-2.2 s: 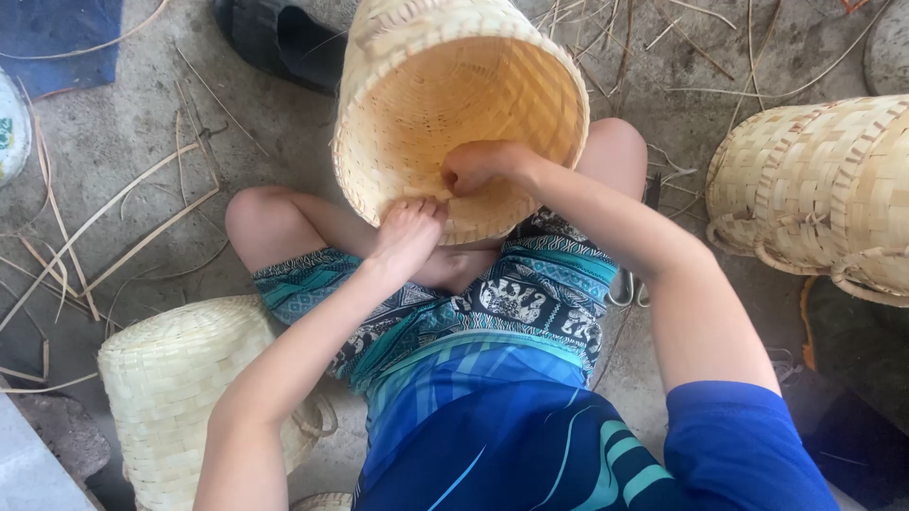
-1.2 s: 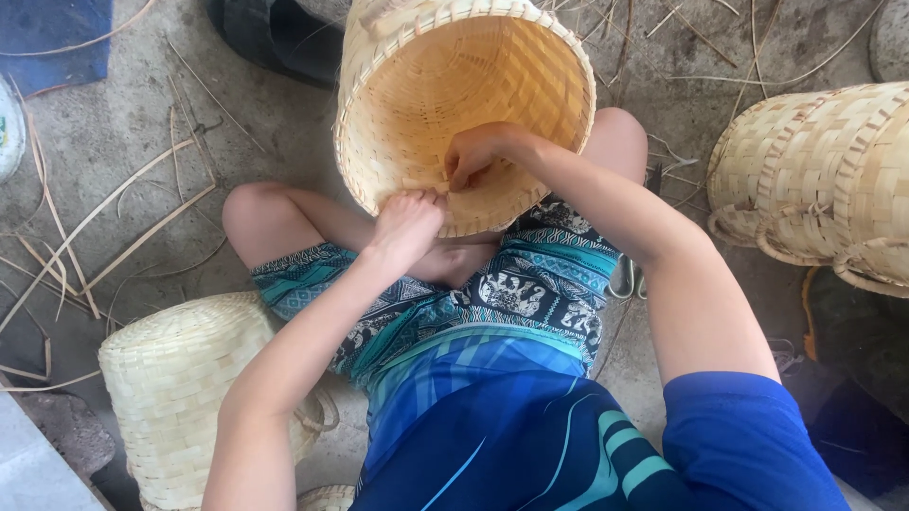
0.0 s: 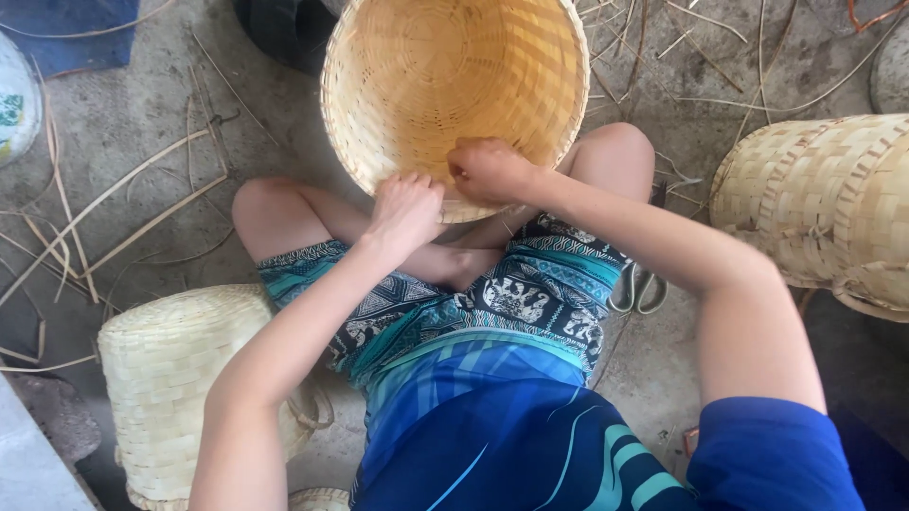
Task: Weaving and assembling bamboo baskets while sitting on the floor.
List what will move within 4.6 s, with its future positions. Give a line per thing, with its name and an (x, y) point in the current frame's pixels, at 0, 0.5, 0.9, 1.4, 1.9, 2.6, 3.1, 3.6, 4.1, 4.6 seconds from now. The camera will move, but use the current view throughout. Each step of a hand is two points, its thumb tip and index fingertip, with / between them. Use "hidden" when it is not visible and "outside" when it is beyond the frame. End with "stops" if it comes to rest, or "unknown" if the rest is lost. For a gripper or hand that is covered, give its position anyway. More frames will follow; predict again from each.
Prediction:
woven bamboo basket with handles: (454, 92) (447, 106) (458, 104) (461, 107) (475, 109) (464, 104) (465, 106) (453, 99) (371, 38) (419, 105)
left hand: (439, 225)/(432, 194) (456, 236)/(452, 194) (479, 243)/(466, 185) (479, 246)/(471, 189) (467, 237)/(473, 189) (470, 241)/(475, 177) (477, 235)/(475, 184) (484, 229)/(472, 182) (427, 153)/(433, 155) (345, 147)/(359, 118)
right hand: (457, 177)/(458, 174) (474, 188)/(480, 180) (478, 181)/(487, 179) (486, 171)/(485, 165) (480, 175)/(483, 172) (489, 167)/(497, 167) (494, 191)/(504, 187) (477, 200)/(488, 195) (557, 163)/(564, 155) (591, 138)/(585, 142)

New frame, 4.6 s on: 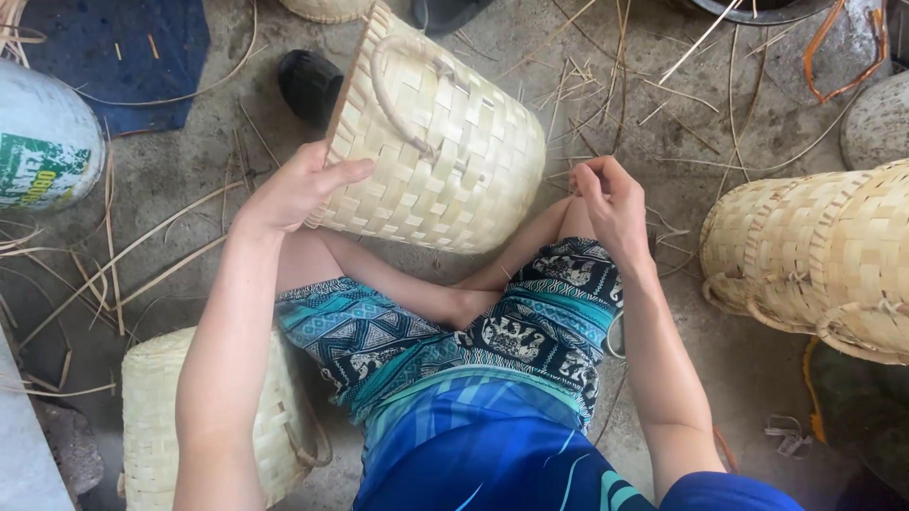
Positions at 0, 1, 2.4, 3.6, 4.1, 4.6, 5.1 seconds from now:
woven bamboo basket with handles: (433, 142) (317, 102) (300, 102) stops
scissors with pale green handles: (616, 329) (616, 329) (616, 329) (555, 217) (545, 146) (541, 102) (541, 102)
thin bamboo binding strip: hidden hidden (370, 199) (451, 192) (448, 199) (387, 165) (425, 188)
left hand: (369, 168)/(382, 148) (435, 139)/(394, 96) (314, 120)/(323, 83) (462, 184)/(483, 171) (459, 193)/(480, 184) (342, 125)/(350, 111) (232, 144)/(242, 128)
right hand: (581, 169)/(577, 174) (469, 154)/(479, 155) (644, 256)/(646, 250) (553, 250)/(555, 218) (525, 165)/(525, 178) (485, 225)/(466, 237) (691, 211)/(685, 248)

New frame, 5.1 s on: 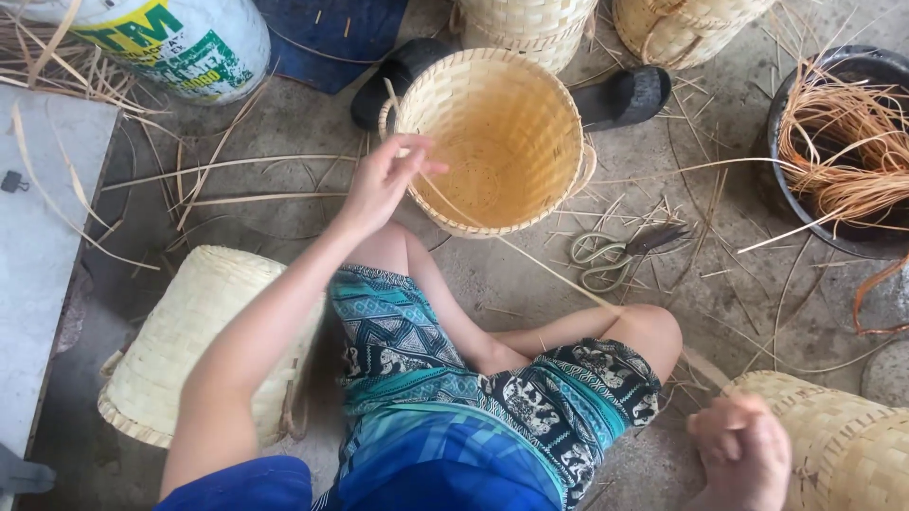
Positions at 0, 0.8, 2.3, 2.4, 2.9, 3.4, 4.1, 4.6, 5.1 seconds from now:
woven bamboo basket with handles: (487, 141) (551, 191) (548, 235) (547, 235) (546, 239) (557, 247) (566, 262) stops
thin bamboo binding strip: (543, 265) (770, 233) (560, 225) (534, 207) (526, 161) (596, 197) (622, 198) (640, 199) (640, 206)
left hand: (422, 152)/(431, 144) (523, 168)/(518, 169) (514, 193)/(523, 200) (511, 195)/(523, 205) (513, 194)/(523, 203) (549, 181)/(577, 195) (567, 228)/(577, 231) (556, 230)/(567, 231) (523, 231)/(543, 234)
right hand: (758, 413)/(738, 442) (737, 334)/(711, 339) (606, 228)/(599, 219) (609, 230)/(602, 220) (602, 225)/(600, 216) (592, 271)/(590, 265) (539, 311)/(521, 323) (664, 360)/(659, 331) (737, 209)/(695, 199)

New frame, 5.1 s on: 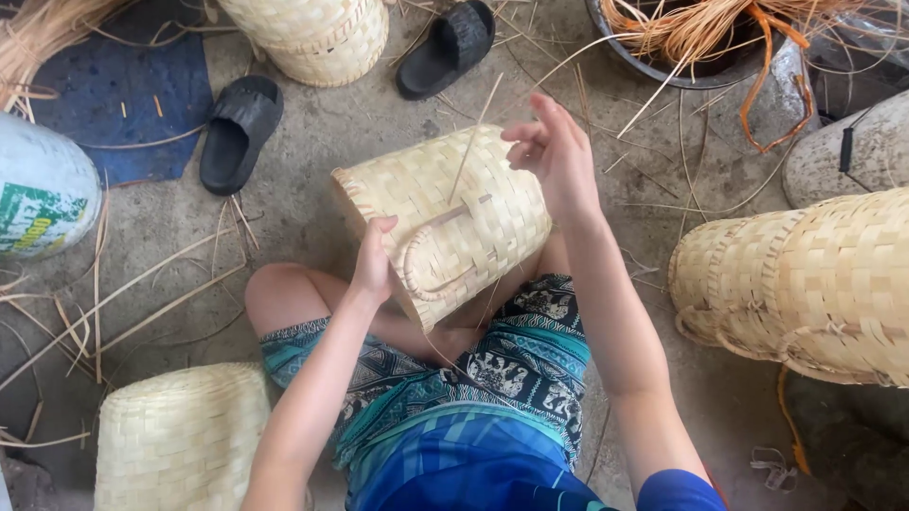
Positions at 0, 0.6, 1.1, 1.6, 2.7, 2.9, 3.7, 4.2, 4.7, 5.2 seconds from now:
woven bamboo basket with handles: (443, 220) (448, 224) (445, 224) (449, 220) (447, 223) (445, 223) (442, 207) (412, 162) (364, 222) (414, 225)
thin bamboo binding strip: (473, 139) (451, 183) (458, 181) (457, 180) (444, 198) (440, 200) (465, 174) (450, 133) (480, 166) (533, 225)
left hand: (391, 218)/(417, 208) (383, 210)/(406, 209) (381, 208)/(410, 207) (383, 207)/(411, 204) (426, 240)/(438, 228) (425, 235)/(438, 225) (419, 211)/(443, 200) (410, 236)/(430, 211) (338, 170)/(371, 149) (382, 108)/(386, 135)
right hand: (550, 98)/(517, 106) (465, 226)/(454, 225) (449, 219)/(454, 216) (447, 222)/(453, 222) (435, 239)/(439, 231) (430, 238)/(436, 232) (390, 355)/(398, 307) (424, 263)/(426, 232) (577, 369)/(554, 352) (675, 269)/(660, 254)

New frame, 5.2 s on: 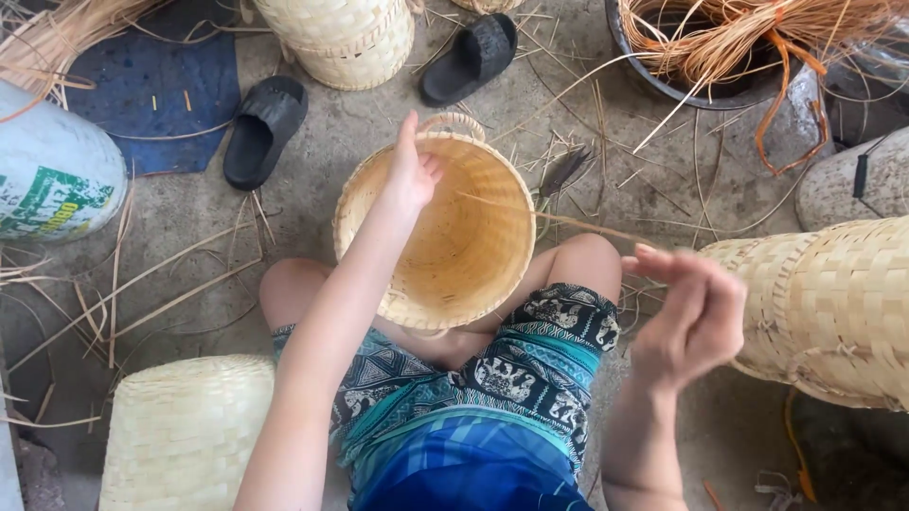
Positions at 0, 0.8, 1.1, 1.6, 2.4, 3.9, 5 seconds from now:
woven bamboo basket with handles: (435, 227) (431, 231) (431, 234) (424, 226) (428, 225) (421, 221) (467, 292)
thin bamboo binding strip: (561, 220) (445, 237) (446, 256) (463, 230) (452, 265) hidden (495, 327)
left hand: (412, 113)/(411, 140) (401, 118)/(403, 141) (400, 118)/(396, 141) (389, 109)/(395, 153) (395, 111)/(394, 139) (423, 179)/(445, 172) (446, 267)/(463, 269)
right hand: (701, 266)/(686, 250) (526, 214)/(518, 197) (438, 204)/(437, 193) (637, 205)/(633, 191) (443, 191)/(442, 190) (472, 239)/(462, 221) (507, 342)/(502, 336)

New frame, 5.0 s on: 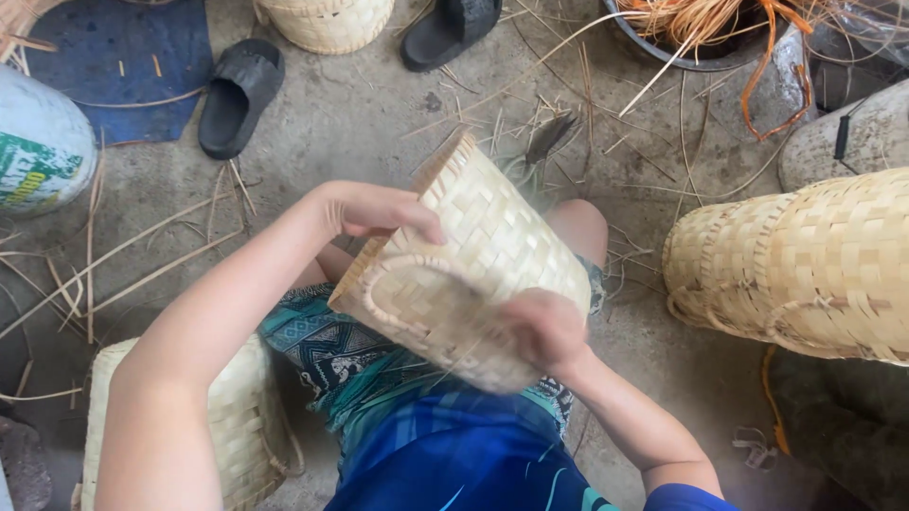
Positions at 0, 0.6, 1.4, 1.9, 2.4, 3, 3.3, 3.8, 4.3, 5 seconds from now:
woven bamboo basket with handles: (462, 267) (456, 248) (475, 248) (404, 150) (456, 174) (457, 175) (452, 173) (371, 127) (456, 187) (480, 181)
thin bamboo binding strip: (490, 301) (565, 281) hidden hidden hidden hidden hidden (474, 195) (465, 210) (499, 218)
left hand: (439, 241)/(457, 243) (440, 205)/(455, 216) (476, 210)/(486, 222) (459, 249)/(449, 239) (477, 277)/(465, 242) (479, 271)/(467, 253) (478, 270)/(469, 249) (428, 182)/(423, 175) (414, 189)/(430, 199) (459, 187)/(471, 200)
right hand: (503, 316)/(497, 310) (588, 291)/(567, 289) unknown

